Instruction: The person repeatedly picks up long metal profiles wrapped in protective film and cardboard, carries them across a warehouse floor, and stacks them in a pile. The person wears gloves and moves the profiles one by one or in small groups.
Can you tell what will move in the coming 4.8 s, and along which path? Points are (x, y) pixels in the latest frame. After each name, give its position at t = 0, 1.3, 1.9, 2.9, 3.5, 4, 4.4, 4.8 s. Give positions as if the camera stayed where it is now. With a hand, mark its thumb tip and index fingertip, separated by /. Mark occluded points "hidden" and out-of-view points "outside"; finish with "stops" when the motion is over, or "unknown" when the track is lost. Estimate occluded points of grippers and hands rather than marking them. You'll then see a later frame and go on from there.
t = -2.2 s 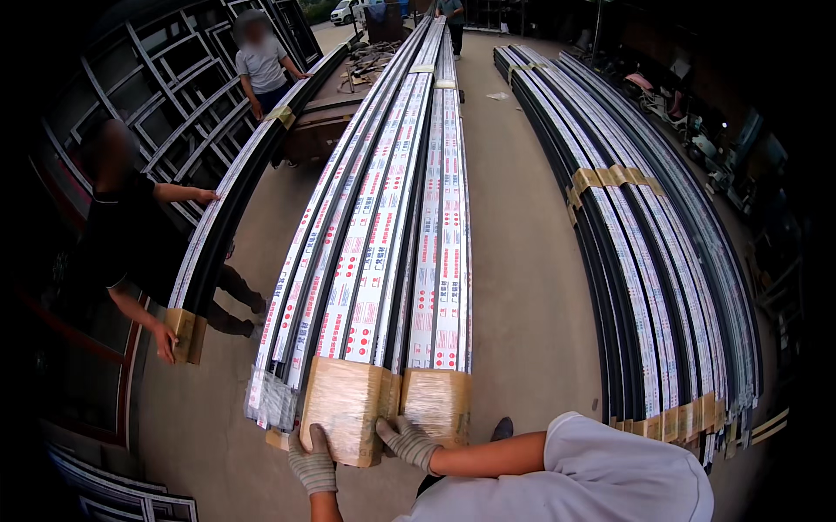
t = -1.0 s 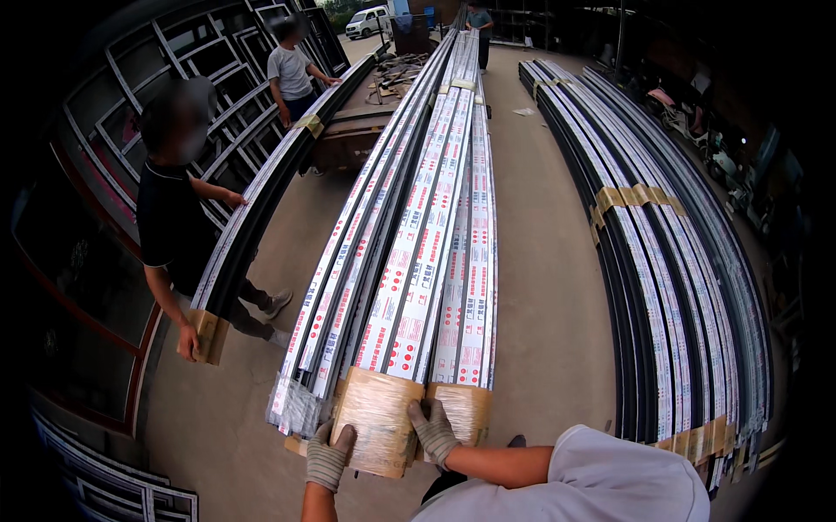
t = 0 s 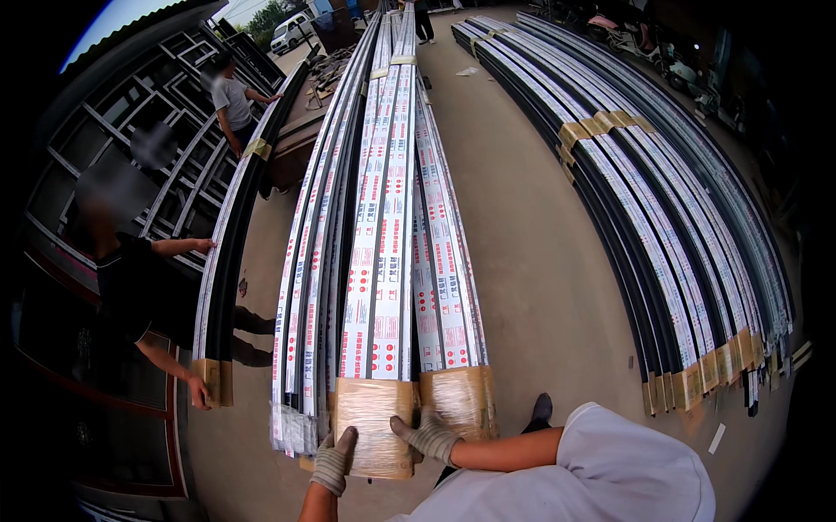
white printed profile bundle with cardboard end: (385, 235) (446, 236) (640, 255) (687, 273) (691, 295) (688, 284) (651, 208) (651, 208)
left hand: (351, 430)/(350, 428) (419, 428)/(419, 415) (631, 399)/(619, 400) (704, 375)/(693, 383) (712, 366)/(698, 379) (711, 377)/(695, 384) (707, 385)/(696, 390) (628, 371)/(618, 380)
right hand: (390, 422)/(417, 415) (457, 404)/(464, 395) (645, 382)/(632, 382) (700, 372)/(694, 370) (740, 379)/(743, 372) (725, 397)/(723, 396) (715, 420)/(713, 424) (691, 391)/(688, 394)

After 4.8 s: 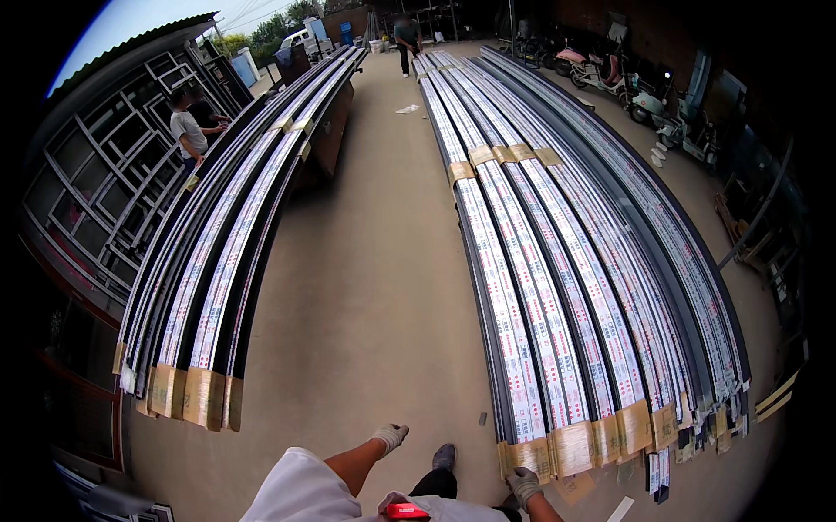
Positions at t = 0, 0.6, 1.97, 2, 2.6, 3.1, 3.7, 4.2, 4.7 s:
white printed profile bundle with clear plastic end: (170, 248) (170, 248) (170, 248) (170, 248) (170, 248) (184, 313) (184, 306) (181, 293) (179, 295)
left hand: (407, 427)/(401, 433) (377, 512)/(374, 516) (247, 491)/(256, 494) (240, 489)/(250, 492) (119, 394)/(125, 395) (133, 365)/(147, 371) (139, 363)/(157, 370) (140, 358)/(157, 364) (125, 351)/(145, 358)
right hand: (507, 472)/(508, 474) (519, 469)/(519, 472) (281, 413)/(285, 415) (272, 410)/(276, 411) (172, 370)/(176, 370) (146, 362)/(157, 367) (146, 360)/(165, 368) (135, 353)/(159, 363) (139, 350)/(157, 361)

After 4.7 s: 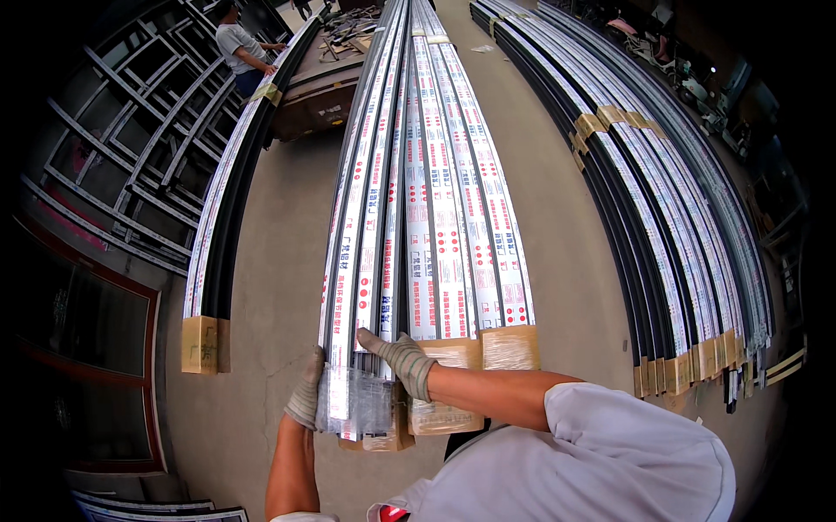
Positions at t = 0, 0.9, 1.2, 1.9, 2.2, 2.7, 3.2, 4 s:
white printed profile bundle with clear plastic end: (355, 222) (478, 190) (499, 207) (500, 238) (499, 241) (494, 214) (529, 203) (625, 205)
grey profile bundle with clear plastic end: (389, 222) (445, 197) (456, 213) (434, 239) (436, 240) (417, 166) stops
left hand: (317, 348)/(348, 345) (481, 351)/(475, 353) (482, 361)/(446, 356) (461, 354)/(422, 367) (508, 365)/(487, 367) (541, 353)/(521, 354) (581, 350)/(564, 348) (678, 325)/(664, 327)
right hand: (359, 333)/(373, 344) (518, 313)/(504, 315) (536, 322)/(523, 323) (541, 326)/(527, 332) (544, 323)/(525, 333) (549, 325)/(535, 335) (586, 323)/(570, 333) (685, 305)/(676, 307)

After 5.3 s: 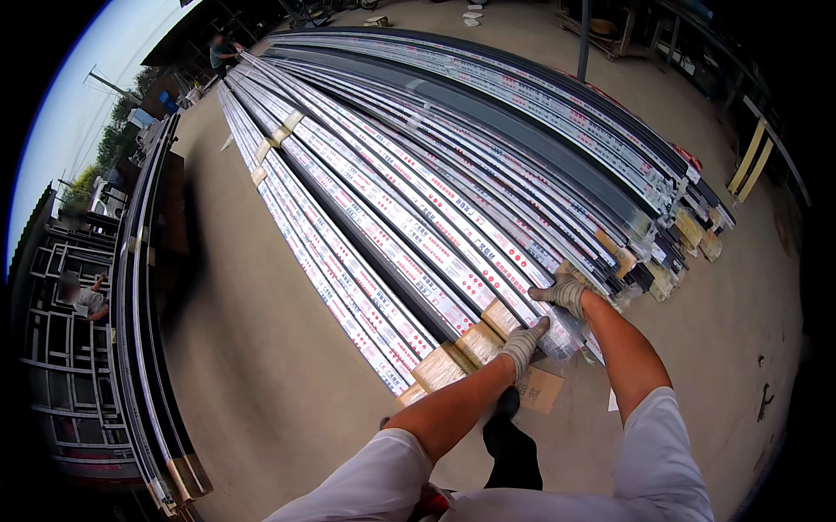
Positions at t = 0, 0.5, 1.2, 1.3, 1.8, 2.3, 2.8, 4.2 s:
white printed profile bundle with clear plastic end: (425, 196) (230, 278) stops
left hand: (546, 318)/(545, 322) (502, 377)/(500, 384) (379, 459)/(387, 457) (351, 472)/(359, 471) outside outside (219, 516)/(226, 513) (154, 477)/(169, 477)
right hand: (531, 297)/(539, 283) (609, 292)/(615, 287) (506, 437)/(510, 437) (471, 431)/(476, 430) (324, 453)/(331, 451) (282, 401)/(291, 402) (191, 437)/(199, 438) (157, 481)/(166, 479)

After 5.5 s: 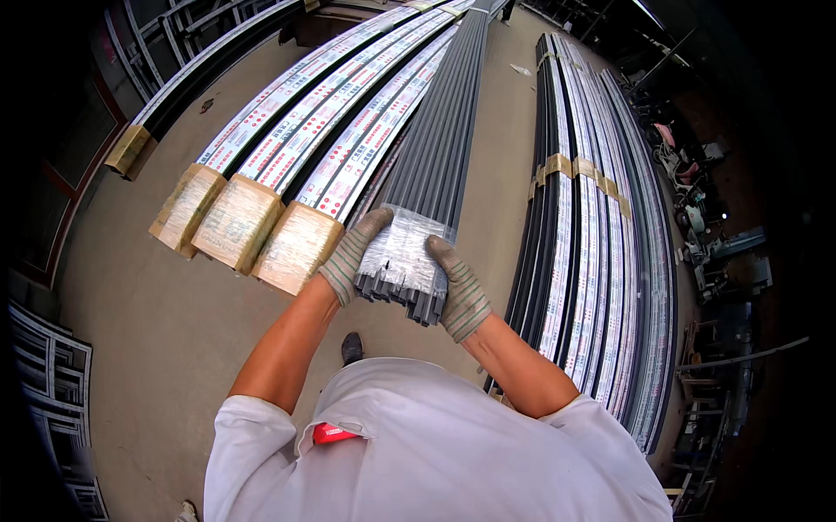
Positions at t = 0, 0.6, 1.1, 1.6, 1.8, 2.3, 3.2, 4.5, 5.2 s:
grey profile bundle with clear plastic end: (438, 137) (492, 147) (509, 200) (527, 224) (549, 238) (598, 294) (643, 373) stops
left hand: (390, 211)/(406, 220) (464, 265)/(463, 272) (492, 315)/(482, 327) (506, 331)/(497, 347) (524, 345)/(511, 358) (575, 399)/(559, 407) (631, 436)/(619, 441) (536, 456)/(527, 456) (394, 498)/(392, 499)
right hand: (434, 238)/(411, 240) (484, 285)/(470, 289) (496, 335)/(491, 331) (505, 351)/(502, 348) (525, 364)/(519, 364) (573, 415)/(564, 410) (631, 449)/(630, 446) (553, 473)/(549, 474) (525, 442)/(520, 441)

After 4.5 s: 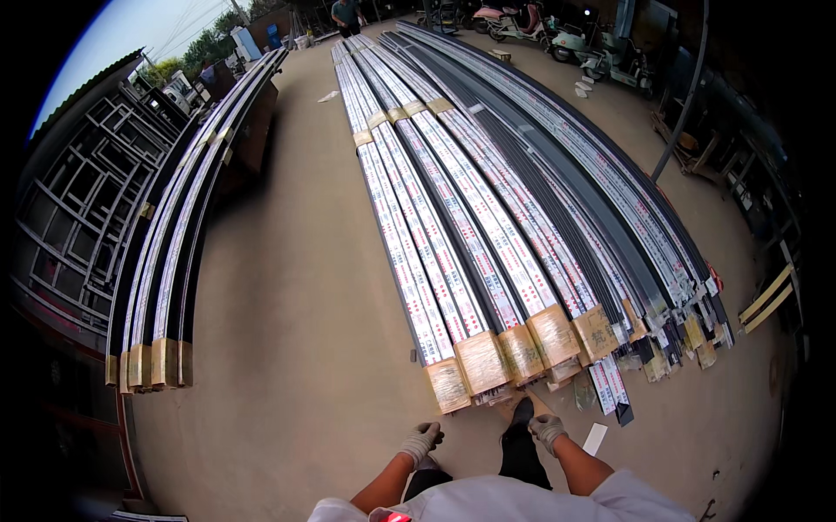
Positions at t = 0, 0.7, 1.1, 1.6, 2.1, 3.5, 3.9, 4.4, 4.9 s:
white printed profile bundle with cardboard end: (178, 241) (178, 241) (178, 241) (178, 241) (178, 241) (197, 271) (198, 290) (201, 306) (210, 311)
left hand: (437, 424)/(438, 427) (331, 513)/(337, 515) (292, 471)/(300, 476) (215, 416)/(223, 419) (140, 382)/(136, 386) (179, 400)/(187, 393) (172, 394)/(182, 388) (165, 390)/(173, 391) (169, 386)/(178, 386)
right hand: (530, 424)/(531, 426) (404, 415)/(411, 415) (414, 383)/(420, 385) (324, 314)/(331, 315) (215, 341)/(220, 344) (183, 357)/(201, 365) (179, 357)/(196, 366) (186, 355)/(204, 357) (179, 332)/(188, 335)

